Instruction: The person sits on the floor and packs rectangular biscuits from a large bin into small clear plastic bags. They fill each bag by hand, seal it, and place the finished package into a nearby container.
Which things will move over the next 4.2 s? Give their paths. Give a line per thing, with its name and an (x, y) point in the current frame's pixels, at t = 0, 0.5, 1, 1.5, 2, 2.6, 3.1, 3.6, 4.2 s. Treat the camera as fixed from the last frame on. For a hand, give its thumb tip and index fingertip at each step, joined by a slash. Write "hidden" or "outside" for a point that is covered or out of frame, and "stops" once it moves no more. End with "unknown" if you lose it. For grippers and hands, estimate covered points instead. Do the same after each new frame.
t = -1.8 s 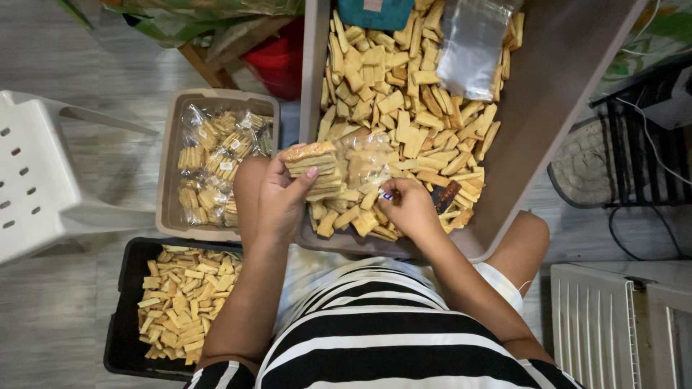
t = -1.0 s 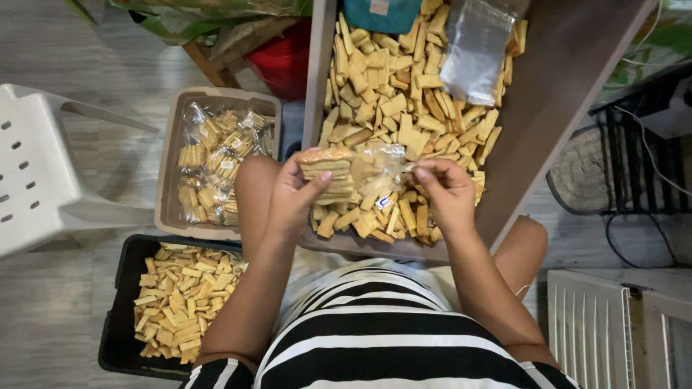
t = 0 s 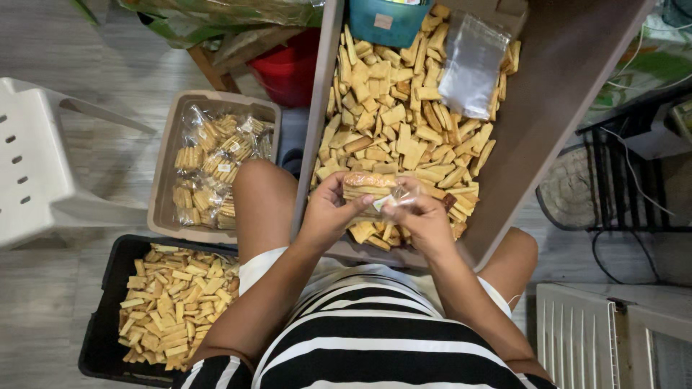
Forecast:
clear plastic biscuit bag: (376, 192) (352, 177) (298, 153) (248, 131) stops
clear plastic biscuit bag: hidden hidden hidden hidden (475, 60) (480, 57) (476, 62) (387, 202) (352, 176)
small paper label: (383, 202) (344, 184) hidden hidden hidden hidden hidden hidden hidden
left hand: (369, 197)/(364, 180) (335, 180)/(326, 160) (265, 95)/(231, 80) (568, 377)/(587, 369) (542, 308)/(539, 295) (322, 307)/(318, 305) (327, 282)/(327, 268) (380, 194)/(379, 188) (357, 183)/(361, 178)
right hand: (388, 210)/(389, 205) (399, 224)/(396, 200) (456, 221)/(454, 207) (542, 89)/(548, 75) (463, 104)/(468, 81) (460, 101)/(465, 96) (479, 89)/(484, 83) (407, 205)/(396, 195) (420, 213)/(411, 197)

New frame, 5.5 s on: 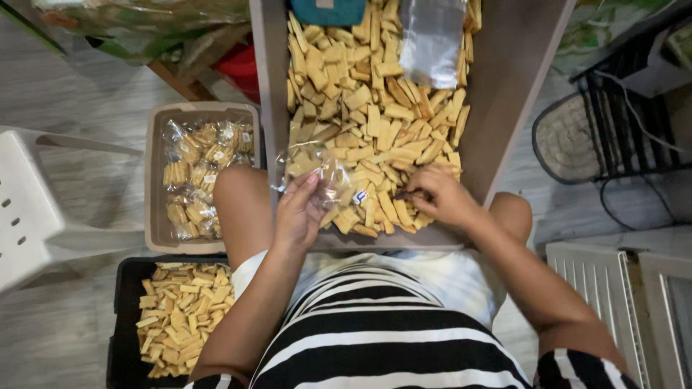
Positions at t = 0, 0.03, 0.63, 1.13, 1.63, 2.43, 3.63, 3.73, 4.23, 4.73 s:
clear plastic biscuit bag: (315, 176) (313, 174) (323, 167) (340, 157) (384, 167) (353, 159) (377, 182) (376, 179) (376, 173) (344, 153)
browned rectangular biscuit: hidden hidden hidden (399, 171) (361, 179) (333, 172) hidden hidden hidden (340, 175)
golden rectangular biscuit: hidden hidden hidden hidden hidden (380, 213) (367, 181) (372, 179) (355, 174) (326, 163)
left hand: (311, 180)/(314, 174) (310, 179)/(312, 174) (314, 174)/(315, 168) (341, 163)/(345, 157) (392, 190)/(391, 180) (315, 167)/(324, 160) (343, 175)/(353, 169) (344, 174)/(354, 167) (346, 172)/(352, 163) (314, 166)/(319, 157)
right hand: (415, 199)/(415, 188) (415, 195)/(416, 185) outside (416, 177)/(418, 162) (386, 195)/(385, 182) (386, 217)/(390, 199) (375, 201)/(375, 181) (378, 198)/(378, 176) (387, 203)/(395, 165) (396, 215)/(393, 198)

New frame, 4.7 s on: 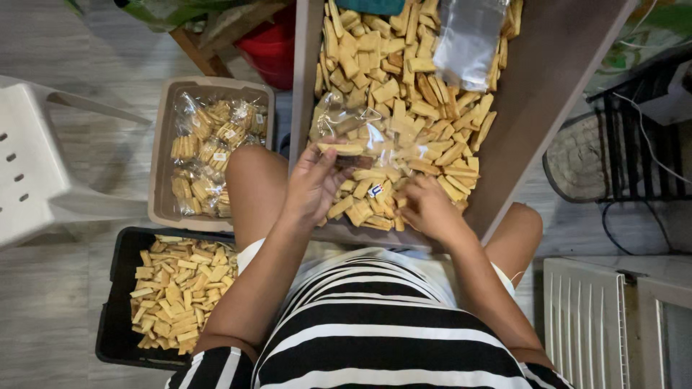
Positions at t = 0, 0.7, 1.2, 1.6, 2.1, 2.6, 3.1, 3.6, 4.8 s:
clear plastic biscuit bag: (362, 140) (406, 166) (402, 169) (397, 165) (362, 143) (392, 165) (388, 173) (339, 150) (412, 204)
golden rectangular biscuit: (342, 148) (378, 169) (378, 176) (372, 174) (345, 159) hidden hidden hidden hidden
golden rectangular biscuit: hidden (399, 165) (383, 166) (372, 162) (343, 149) (369, 166) hidden hidden hidden
golden rectangular biscuit: hidden hidden hidden hidden hidden (435, 166) (379, 171) (324, 147) hidden
left hand: (330, 150)/(335, 141) (362, 164)/(370, 150) (370, 165)/(378, 152) (358, 165)/(363, 151) (327, 154)/(326, 138) (348, 168)/(356, 149) (366, 170)/(370, 155) (312, 148)/(317, 137) (390, 207)/(399, 186)
right hand: (402, 209)/(402, 193) (415, 181)/(425, 162) (402, 200)/(405, 170) (414, 195)/(424, 159) (377, 201)/(390, 191) (453, 176)/(459, 165) (409, 177)/(399, 170) (383, 177)/(384, 160) (422, 209)/(433, 211)

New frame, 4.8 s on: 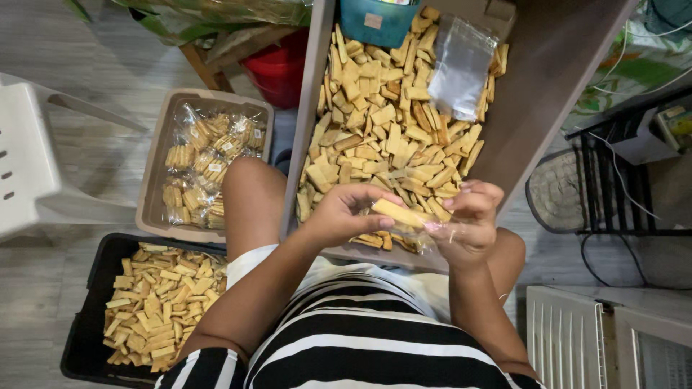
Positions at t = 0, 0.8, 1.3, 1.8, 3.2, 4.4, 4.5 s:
clear plastic biscuit bag: (411, 221) (371, 180) (381, 192) (404, 215) (349, 162) (383, 191) (386, 194)
golden rectangular biscuit: (400, 213) (344, 165) (360, 173) (384, 190) (322, 145) (367, 167) (374, 173)
golden rectangular biscuit: hidden (430, 171) (431, 196) (395, 202) (326, 156) (369, 179) (377, 184)
left hand: (390, 224)/(399, 205) (337, 173)/(342, 162) (351, 178)/(356, 169) (385, 201)/(391, 188) (323, 162)/(322, 139) (367, 183)/(373, 162) (373, 190)/(378, 168)
right hand: (421, 226)/(431, 228) (422, 190)/(422, 182) (445, 207)/(450, 195) (407, 209)/(419, 207) (357, 214)/(352, 206) (419, 205)/(420, 198) (416, 206)/(417, 199)

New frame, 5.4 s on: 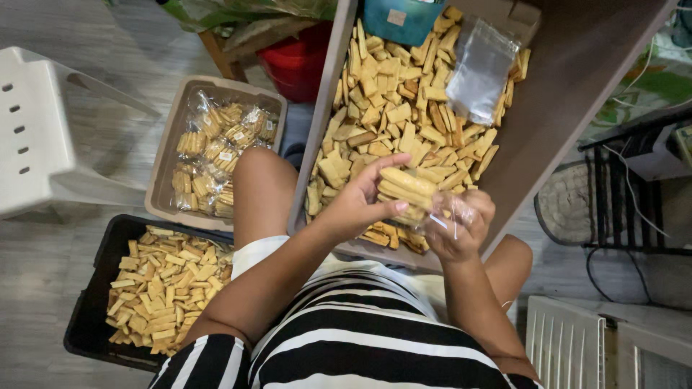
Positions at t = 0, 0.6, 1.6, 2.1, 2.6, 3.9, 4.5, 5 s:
clear plastic biscuit bag: (419, 200) (358, 148) (380, 177) (390, 186) (407, 201) (385, 178) (351, 161) (349, 162)
golden rectangular biscuit: (409, 180) (328, 138) (352, 163) (371, 169) (393, 183) (366, 162) (324, 148) (323, 150)
golden rectangular biscuit: (405, 192) (331, 149) (354, 174) (372, 181) (391, 194) hidden (328, 158) (327, 159)
golden rectangular biscuit: hidden hidden (433, 186) (407, 200) (399, 208) hidden (332, 172) (331, 173)
left hand: (403, 206)/(407, 160) (340, 160)/(323, 125) (360, 184)/(353, 156) (379, 191)/(376, 164) (394, 207)/(395, 169) (366, 181)/(358, 150) (338, 173)/(324, 149) (336, 173)/(323, 147)
right hand: (422, 213)/(431, 218) (410, 200)/(417, 188) (445, 199)/(452, 187) (425, 215)/(430, 215) (426, 225)/(424, 214) (416, 205)/(421, 200) (394, 212)/(391, 206) (374, 216)/(374, 207)

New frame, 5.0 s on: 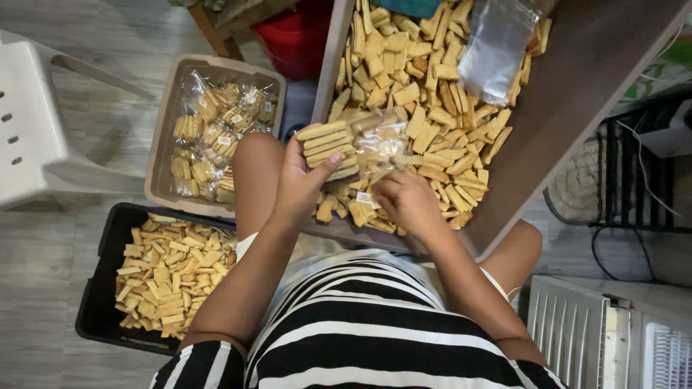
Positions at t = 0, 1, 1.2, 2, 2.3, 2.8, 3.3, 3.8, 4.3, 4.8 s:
clear plastic biscuit bag: (348, 147) (388, 186) (392, 188) (393, 201) (213, 110) (186, 84) (178, 74) stops
clear plastic biscuit bag: hidden hidden hidden (499, 39) (499, 39) (489, 51) (374, 179) (389, 193) (394, 206) (364, 175)
golden rectangular biscuit: (321, 131) (378, 166) (385, 170) hidden hidden hidden hidden hidden hidden hidden
left hand: (336, 156)/(321, 128) (380, 199)/(376, 161) (388, 203)/(384, 163) (393, 187)/(397, 173) (203, 115)/(204, 113) (198, 90)/(173, 80) (392, 206)/(376, 158) (401, 207)/(388, 202) (404, 221)/(390, 208) (395, 208)/(396, 203)
right hand: (376, 200)/(376, 190) (416, 199)/(417, 194) (405, 197)/(407, 194) (432, 153)/(440, 143) (477, 92)/(486, 75) (494, 101)/(496, 100) (422, 165)/(432, 161) (408, 190)/(410, 185) (415, 197)/(422, 202) (380, 196)/(375, 171)

